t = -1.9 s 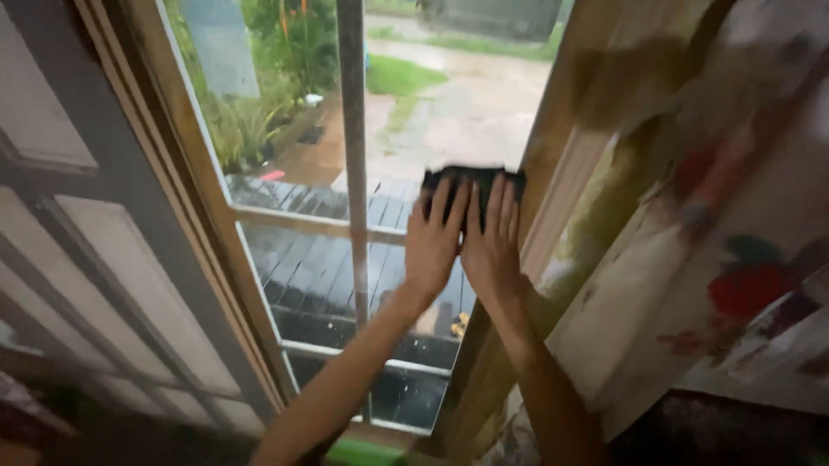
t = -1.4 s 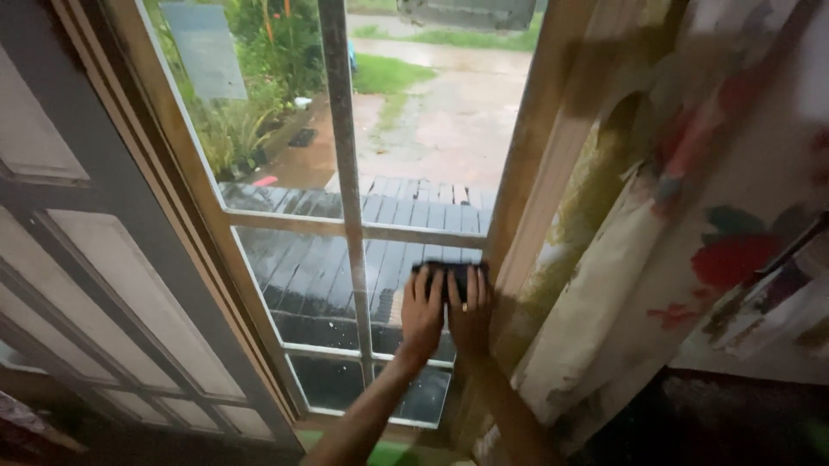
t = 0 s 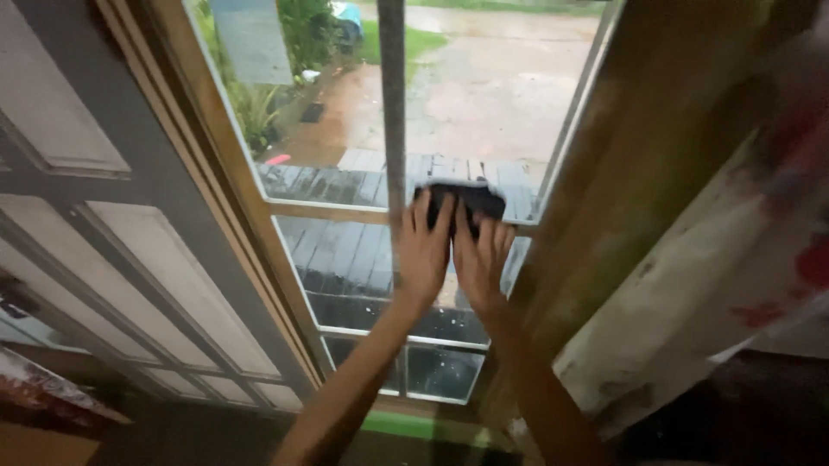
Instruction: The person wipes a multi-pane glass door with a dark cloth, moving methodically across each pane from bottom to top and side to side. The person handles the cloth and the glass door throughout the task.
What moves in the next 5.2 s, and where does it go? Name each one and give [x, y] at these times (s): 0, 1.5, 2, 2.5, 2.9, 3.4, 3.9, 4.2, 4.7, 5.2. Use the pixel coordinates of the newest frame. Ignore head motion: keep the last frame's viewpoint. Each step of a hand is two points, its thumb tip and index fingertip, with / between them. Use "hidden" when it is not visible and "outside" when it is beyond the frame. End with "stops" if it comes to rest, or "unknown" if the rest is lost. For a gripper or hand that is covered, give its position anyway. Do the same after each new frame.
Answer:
dark folded cloth: [459, 205] [431, 169] outside [468, 181] outside [485, 180] outside outside outside outside
left hand: [439, 220]/[449, 195] [423, 189]/[432, 156] [447, 18]/outside [447, 197]/[467, 162] outside [470, 203]/[489, 166] outside [466, 39]/outside outside [543, 23]/outside
right hand: [460, 223]/[457, 207] [435, 185]/[448, 169] [479, 32]/outside [472, 200]/[481, 170] outside [486, 207]/[506, 167] outside [482, 39]/outside outside [590, 11]/outside

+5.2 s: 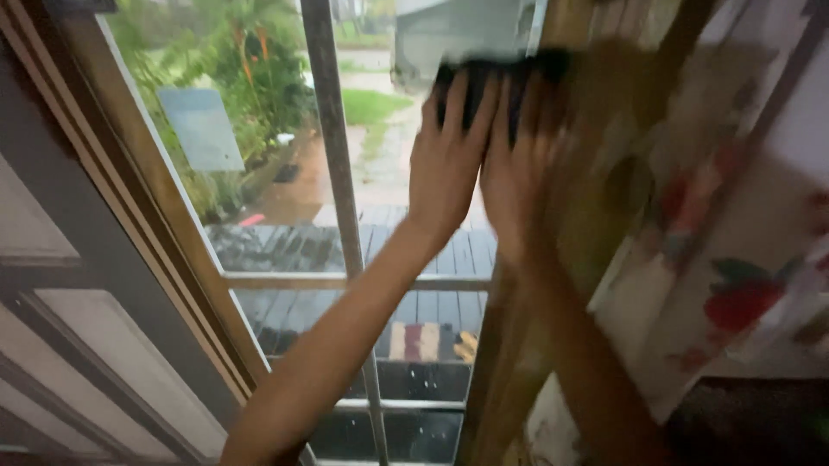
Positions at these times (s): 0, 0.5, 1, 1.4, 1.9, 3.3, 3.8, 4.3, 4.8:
dark folded cloth: [499, 87] [458, 265] [459, 68] [467, 285] [488, 32] [341, 49] [337, 279] outside [289, 263]
left hand: [462, 123]/[497, 77] [440, 281]/[456, 250] [435, 121]/[453, 62] [456, 301]/[469, 276] [466, 81]/[482, 29] [329, 98]/[324, 50] [330, 299]/[331, 275] [227, 50]/outside [281, 283]/[281, 256]
right hand: [499, 114]/[507, 79] [457, 284]/[460, 259] [457, 125]/[465, 69] [467, 306]/[470, 279] [477, 95]/[489, 38] [340, 94]/[342, 40] [338, 304]/[334, 273] [243, 48]/outside [289, 282]/[283, 253]

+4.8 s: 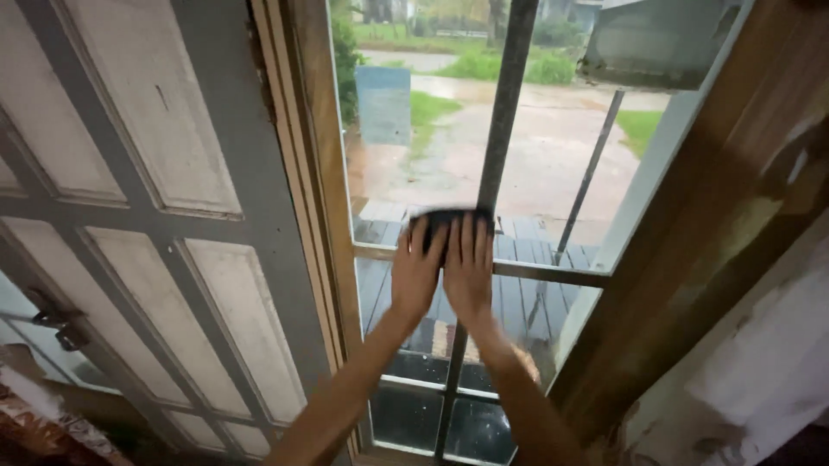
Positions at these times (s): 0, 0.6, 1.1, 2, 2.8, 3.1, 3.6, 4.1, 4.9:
dark folded cloth: [451, 228] outside [397, 179] [341, 19] [404, 99] [431, 127] [460, 231] [526, 28] [550, 184]
left hand: [434, 247]/[446, 220] [404, 29]/outside [382, 210]/[392, 171] [332, 71]/[330, 22] [389, 146]/[399, 103] [410, 160]/[421, 129] [450, 254]/[458, 226] [502, 68]/[521, 21] [534, 206]/[550, 180]
right hand: [449, 245]/[451, 217] [425, 32]/outside [400, 202]/[395, 169] [346, 62]/[346, 15] [407, 131]/[405, 97] [434, 150]/[434, 125] [459, 253]/[466, 228] [536, 67]/[534, 19] [550, 209]/[562, 177]

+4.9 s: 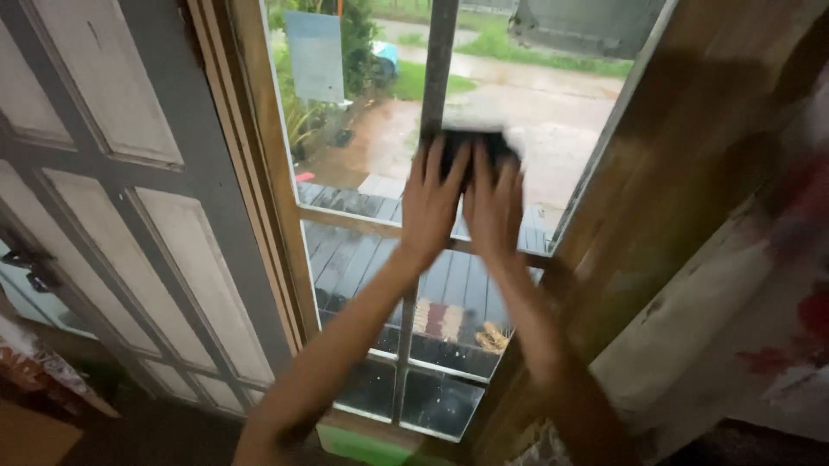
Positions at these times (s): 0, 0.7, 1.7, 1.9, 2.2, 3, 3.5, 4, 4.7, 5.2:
dark folded cloth: [470, 153] [482, 257] [526, 246] [517, 301] [539, 246] [574, 181] [511, 299] [607, 35] [511, 206] [466, 283]
left hand: [456, 175]/[467, 147] [470, 270]/[482, 251] [508, 253]/[525, 238] [499, 313]/[517, 299] [530, 265]/[548, 239] [555, 194]/[576, 173] [498, 313]/[511, 296] [581, 80]/[615, 24] [500, 222]/[514, 200] [458, 302]/[466, 279]
right hand: [471, 179]/[481, 145] [486, 271]/[489, 250] [523, 260]/[531, 235] [509, 298]/[521, 302] [538, 261]/[546, 240] [572, 208]/[588, 170] [517, 297]/[522, 290] [637, 26]/[641, 56] [512, 229]/[522, 193] [470, 294]/[478, 271]

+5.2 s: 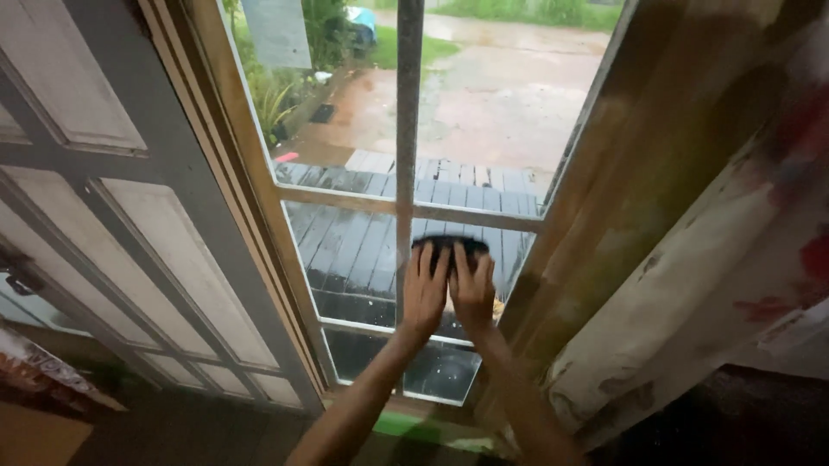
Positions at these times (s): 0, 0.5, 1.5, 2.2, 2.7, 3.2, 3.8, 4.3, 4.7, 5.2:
dark folded cloth: [449, 252] [445, 210] [445, 199] [477, 152] [465, 273] [508, 196] [496, 291] [529, 172] [495, 264] [468, 191]
left hand: [443, 272]/[449, 249] [435, 218]/[444, 203] [437, 209]/[440, 191] [473, 169]/[476, 150] [464, 277]/[466, 270] [510, 212]/[509, 196] [488, 307]/[495, 290] [522, 191]/[534, 169] [489, 274]/[494, 262] [464, 208]/[469, 187]
right hand: [455, 263]/[461, 239] [449, 226]/[455, 211] [449, 207]/[454, 200] [484, 171]/[489, 159] [470, 285]/[477, 271] [512, 214]/[523, 213] [500, 304]/[507, 290] [532, 194]/[541, 182] [497, 273]/[502, 271] [478, 207]/[482, 194]

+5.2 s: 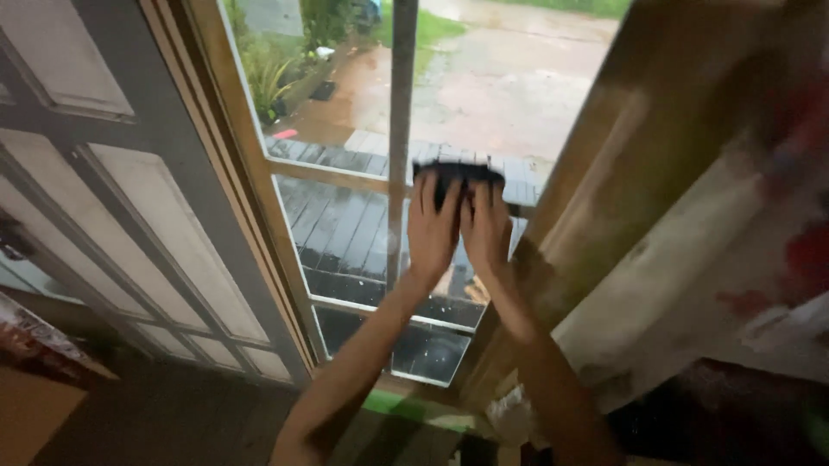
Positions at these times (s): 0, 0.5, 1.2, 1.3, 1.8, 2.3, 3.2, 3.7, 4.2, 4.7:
dark folded cloth: [457, 181] [410, 230] [413, 128] [412, 131] [384, 248] [390, 170] [385, 144] [381, 221] [375, 214] [368, 92]
left hand: [452, 198]/[459, 177] [409, 247]/[410, 226] [406, 154]/[408, 123] [403, 159]/[402, 127] [384, 267]/[384, 251] [389, 194]/[388, 167] [380, 166]/[377, 139] [381, 238]/[381, 221] [369, 233]/[371, 214] [379, 120]/[367, 85]
right hand: [467, 197]/[472, 185] [418, 244]/[420, 239] [425, 159]/[433, 144] [419, 163]/[431, 146] [393, 269]/[396, 254] [397, 187]/[401, 186] [400, 171]/[405, 160] [390, 236]/[392, 232] [384, 226]/[387, 219] [381, 114]/[381, 84]

